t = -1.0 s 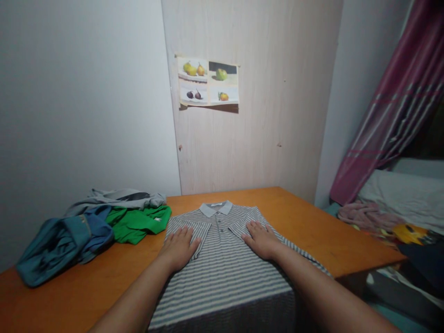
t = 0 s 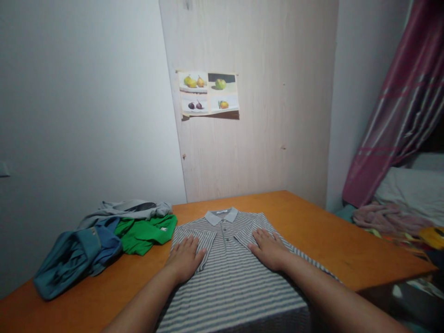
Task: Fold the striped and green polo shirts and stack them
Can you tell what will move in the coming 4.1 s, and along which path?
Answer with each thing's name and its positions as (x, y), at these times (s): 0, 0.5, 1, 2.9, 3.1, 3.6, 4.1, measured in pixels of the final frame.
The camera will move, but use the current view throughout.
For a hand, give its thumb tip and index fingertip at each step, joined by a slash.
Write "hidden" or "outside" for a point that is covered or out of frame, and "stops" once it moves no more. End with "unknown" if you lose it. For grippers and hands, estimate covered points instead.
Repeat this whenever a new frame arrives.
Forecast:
grey striped polo shirt: (228, 280) (228, 280) (228, 280) (230, 280) (236, 275) (232, 272) (230, 262)
left hand: (204, 251)/(197, 240) (200, 246)/(200, 242) (182, 265)/(183, 259) (189, 226)/(188, 225) (191, 227)/(186, 225) (187, 222)/(189, 220) (189, 215)/(190, 214)

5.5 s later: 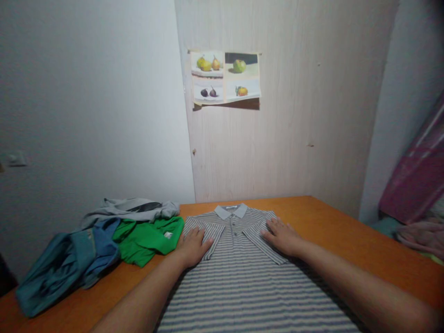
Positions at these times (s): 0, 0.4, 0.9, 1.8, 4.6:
grey striped polo shirt: (237, 274) (237, 274) (237, 274) (237, 274) (240, 296)
left hand: (211, 240)/(204, 231) (184, 242)/(182, 244) (188, 273)/(188, 258) outside/(134, 319) outside
right hand: (262, 233)/(267, 223) (266, 248)/(267, 239) (269, 272)/(270, 251) outside/(308, 307) (426, 278)/(432, 273)

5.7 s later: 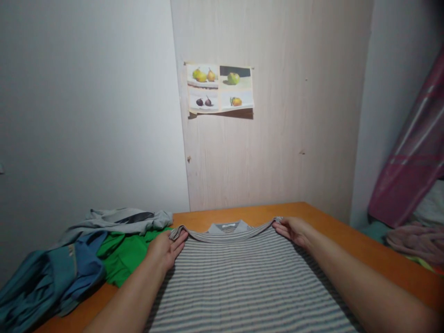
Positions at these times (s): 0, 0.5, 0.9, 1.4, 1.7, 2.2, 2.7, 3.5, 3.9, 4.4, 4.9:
grey striped polo shirt: (232, 282) (236, 273) (237, 273) (236, 272) (235, 271) (235, 271) (234, 273) (234, 270) (233, 272) (232, 266) (234, 269)
left hand: (175, 235)/(178, 228) (183, 234)/(184, 229) (198, 234)/(195, 225) (201, 236)/(204, 228) (205, 227)/(203, 229) (223, 229)/(223, 228) (224, 236)/(219, 227) (184, 230)/(175, 226) unknown
right hand: (280, 224)/(278, 218) (275, 229)/(272, 221) (275, 227)/(274, 221) (274, 226)/(274, 220) (276, 221)/(276, 216) (263, 227)/(260, 224) (262, 236)/(262, 228) (281, 224)/(282, 224) (277, 222)/(280, 224) (276, 215)/(277, 218) (245, 217)/(246, 220)

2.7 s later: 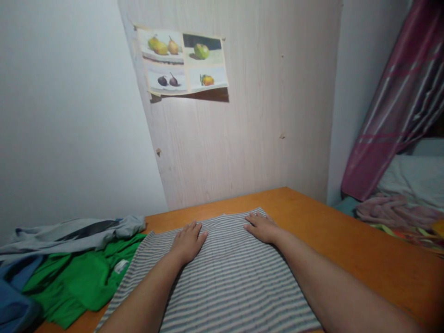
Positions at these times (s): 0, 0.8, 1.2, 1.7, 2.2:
left hand: (206, 234)/(201, 225) (160, 234)/(150, 231) unknown
right hand: (246, 228)/(246, 219) (265, 212)/(267, 213) (261, 211)/(264, 212) (260, 204)/(261, 207) (227, 210)/(229, 214)

